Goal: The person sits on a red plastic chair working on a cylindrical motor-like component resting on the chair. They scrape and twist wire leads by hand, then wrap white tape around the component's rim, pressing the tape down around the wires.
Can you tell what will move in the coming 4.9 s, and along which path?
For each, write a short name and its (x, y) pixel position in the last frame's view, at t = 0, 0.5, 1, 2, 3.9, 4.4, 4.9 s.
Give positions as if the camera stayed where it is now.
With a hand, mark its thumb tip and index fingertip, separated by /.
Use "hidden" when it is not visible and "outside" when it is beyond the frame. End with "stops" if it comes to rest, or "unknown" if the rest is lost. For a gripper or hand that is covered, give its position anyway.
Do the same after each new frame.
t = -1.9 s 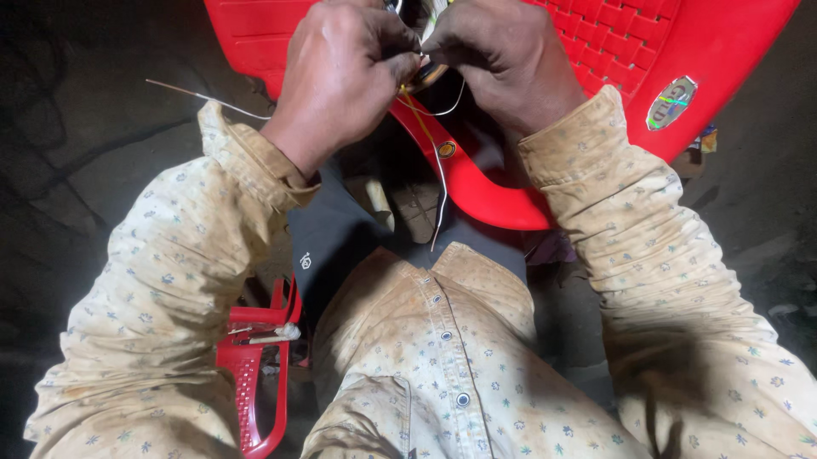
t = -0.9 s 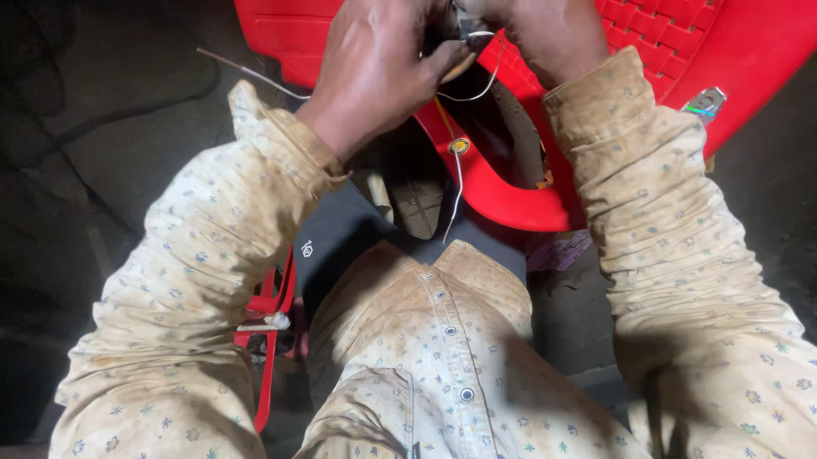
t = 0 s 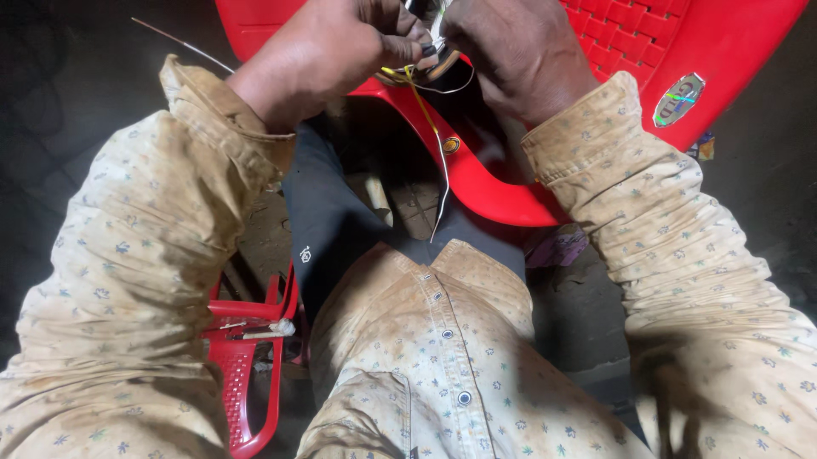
dark grey tape strip: (430, 54) (456, 87) (451, 25) (434, 88) (446, 81) (432, 119) outside
yellow and white wire leads: (429, 51) (433, 32) (454, 35) (425, 56) (453, 49) (426, 71) (439, 26)
left hand: (430, 46)/(432, 48) (428, 31)/(435, 39) (429, 46)/(421, 21) (414, 47)/(415, 53) (442, 55)/(442, 57) (440, 49)/(453, 48) (436, 34)/(437, 23)
right hand: (462, 47)/(456, 26) (449, 56)/(446, 41) (456, 4)/(456, 6) (466, 57)/(448, 31) (469, 42)/(464, 13) (445, 75)/(420, 63) outside

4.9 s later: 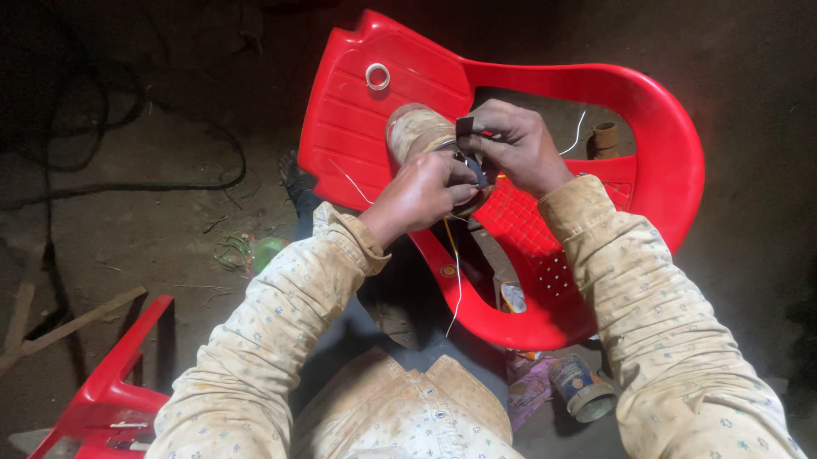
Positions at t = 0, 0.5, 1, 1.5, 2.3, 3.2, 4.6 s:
dark grey tape strip: (468, 143) (445, 138) (453, 138) (473, 206) (481, 169) (482, 217) (475, 220)
yellow and white wire leads: (475, 186) (472, 175) (473, 195) (472, 194) (478, 192) (474, 202) (473, 203)
left hand: (473, 190)/(474, 184) (463, 194)/(480, 174) (474, 194)/(477, 173) (465, 196)/(465, 199) (472, 204)/(472, 192) (464, 198)/(466, 204) (466, 205)/(465, 208)
right hand: (466, 143)/(464, 133) (445, 142)/(439, 135) (456, 144)/(452, 141) (483, 198)/(487, 163) (484, 169)/(474, 171) (484, 213)/(482, 182) (483, 205)/(486, 164)

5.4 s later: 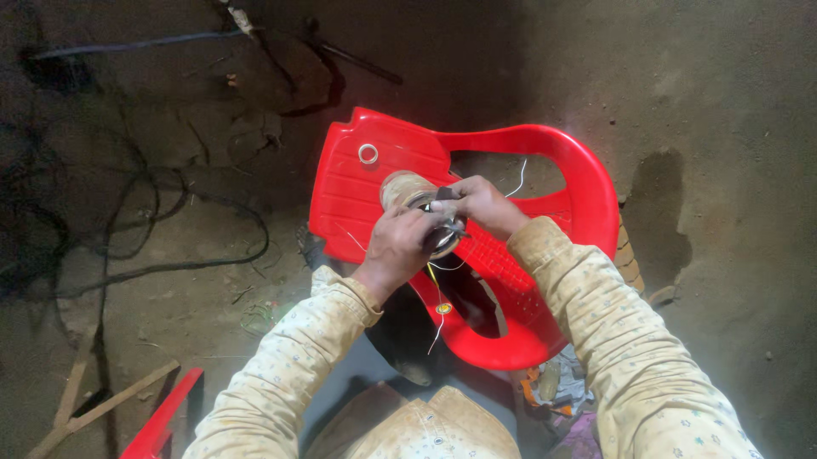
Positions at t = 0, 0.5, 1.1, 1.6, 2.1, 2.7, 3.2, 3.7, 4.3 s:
dark grey tape strip: (446, 195) (441, 253) (444, 250) (442, 253) (438, 246) (436, 253) (440, 266) (463, 226) hidden
yellow and white wire leads: (454, 231) (440, 243) (442, 243) (445, 247) (438, 253) (437, 245) (443, 234) stops
left hand: (445, 233)/(448, 219) (437, 242)/(434, 241) (436, 243)/(442, 242) (421, 255)/(433, 241) (416, 263)/(428, 253) (419, 259)/(426, 242) (427, 235)/(435, 224) (442, 242)/(444, 227) (428, 245)/(433, 230)
right hand: (436, 206)/(440, 216) (446, 237)/(436, 203) (456, 248)/(455, 223) (453, 254)/(451, 234) (450, 257)/(456, 253) (440, 249)/(447, 231) (441, 260)/(435, 250) (463, 210)/(470, 209) (470, 208)/(476, 208)

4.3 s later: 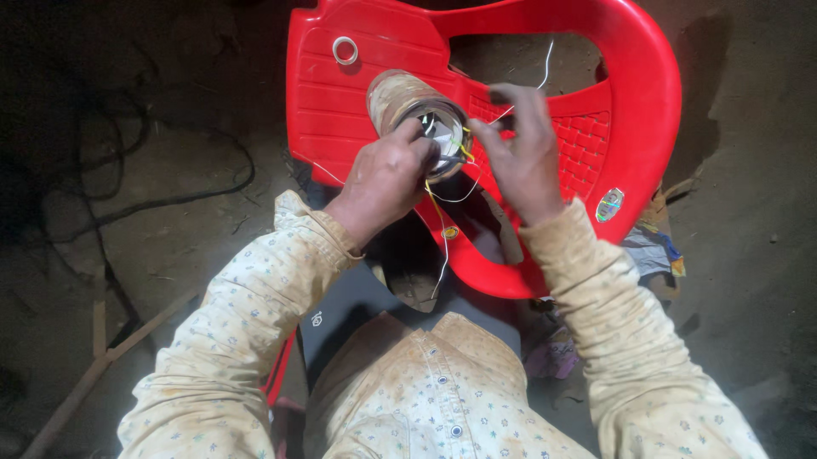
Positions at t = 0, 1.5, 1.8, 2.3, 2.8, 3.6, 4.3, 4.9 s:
dark grey tape strip: hidden (367, 314) (351, 246) (328, 143) (336, 81) stops
white tape roll: (345, 51) (345, 51) (345, 51) (345, 51) (345, 51) (334, 71) (436, 283) (527, 98)
left hand: (428, 173)/(434, 154) (453, 158)/(438, 157) (431, 169)/(434, 160) (408, 270)/(417, 240) (270, 290)/(264, 276) (280, 288)/(276, 275) (339, 253)/(328, 244) (414, 165)/(408, 152)
right hand: (479, 122)/(487, 121) (370, 310)/(366, 305) (335, 298)/(331, 294) (288, 113)/(304, 82) (287, 46)/(292, 33) (292, 52)/(299, 41) (435, 302)/(427, 291) (538, 112)/(532, 110)

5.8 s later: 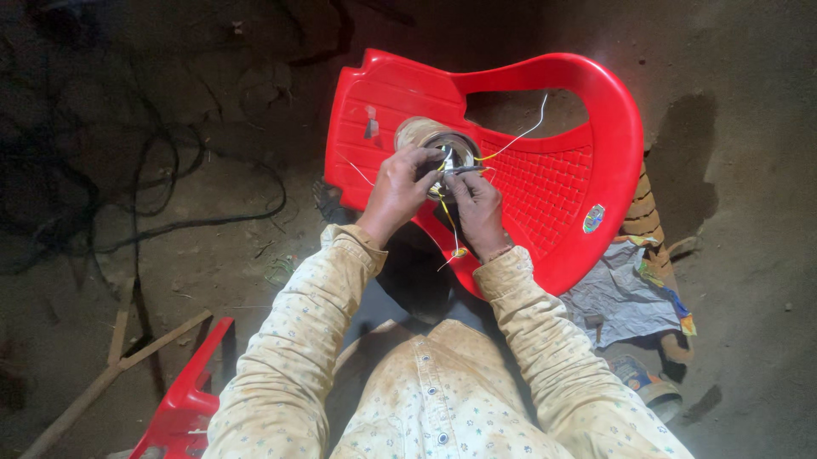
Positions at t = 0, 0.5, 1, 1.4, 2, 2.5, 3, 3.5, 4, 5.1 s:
white tape roll: hidden hidden (453, 181) (464, 147) (477, 163) (456, 149) (473, 165) (461, 152) (463, 140) (462, 147)
left hand: (443, 170)/(444, 147) (446, 173)/(449, 154) (452, 168)/(456, 154) (455, 166)/(454, 152) (463, 174)/(459, 149) (458, 150)/(453, 161) (464, 183)/(456, 158) (459, 149)/(452, 159) (460, 161)/(458, 152) (461, 155)/(458, 154)
right hand: (448, 173)/(446, 176) (446, 172)/(438, 172) (448, 196)/(452, 178) (460, 152)/(468, 165) (474, 163)/(465, 149) (466, 172)/(469, 154) (475, 168)/(469, 152) (473, 173)/(464, 158) (474, 167)/(470, 155) (471, 170)/(471, 160)

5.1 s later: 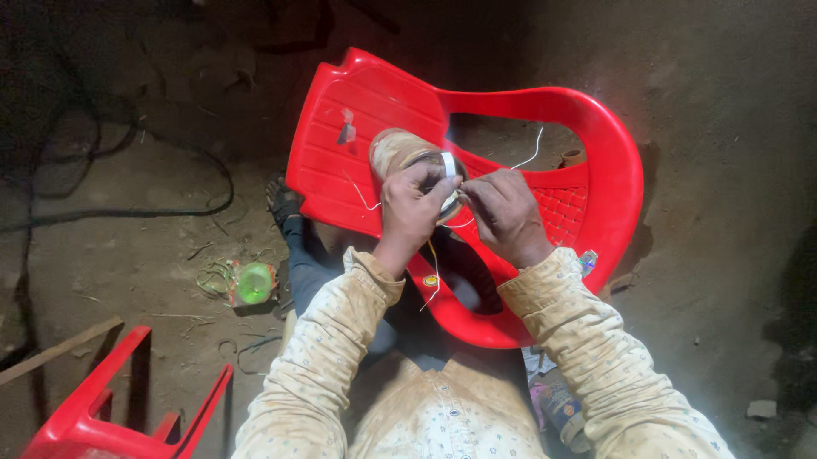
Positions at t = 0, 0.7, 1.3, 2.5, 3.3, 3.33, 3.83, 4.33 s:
white tape roll: (448, 168) (455, 176) (442, 198) (440, 199) (454, 195) (452, 196) (452, 189) (450, 172)
yellow and white wire leads: (458, 193) (455, 196) (461, 193) (457, 193) (469, 184) (468, 185) (438, 208) (460, 190)
left hand: (453, 179)/(449, 178) (451, 197)/(448, 183) (452, 185)/(435, 155) (448, 219)/(439, 182) (439, 191)/(449, 175) (436, 197)/(448, 178) (439, 191)/(443, 181) (435, 193)/(434, 181)
right hand: (464, 198)/(467, 187) (467, 197)/(465, 184) (464, 198)/(470, 177) (468, 196)/(469, 186) (472, 190)/(477, 183) (472, 190)/(476, 184) (453, 211)/(453, 182) (457, 199)/(471, 177)

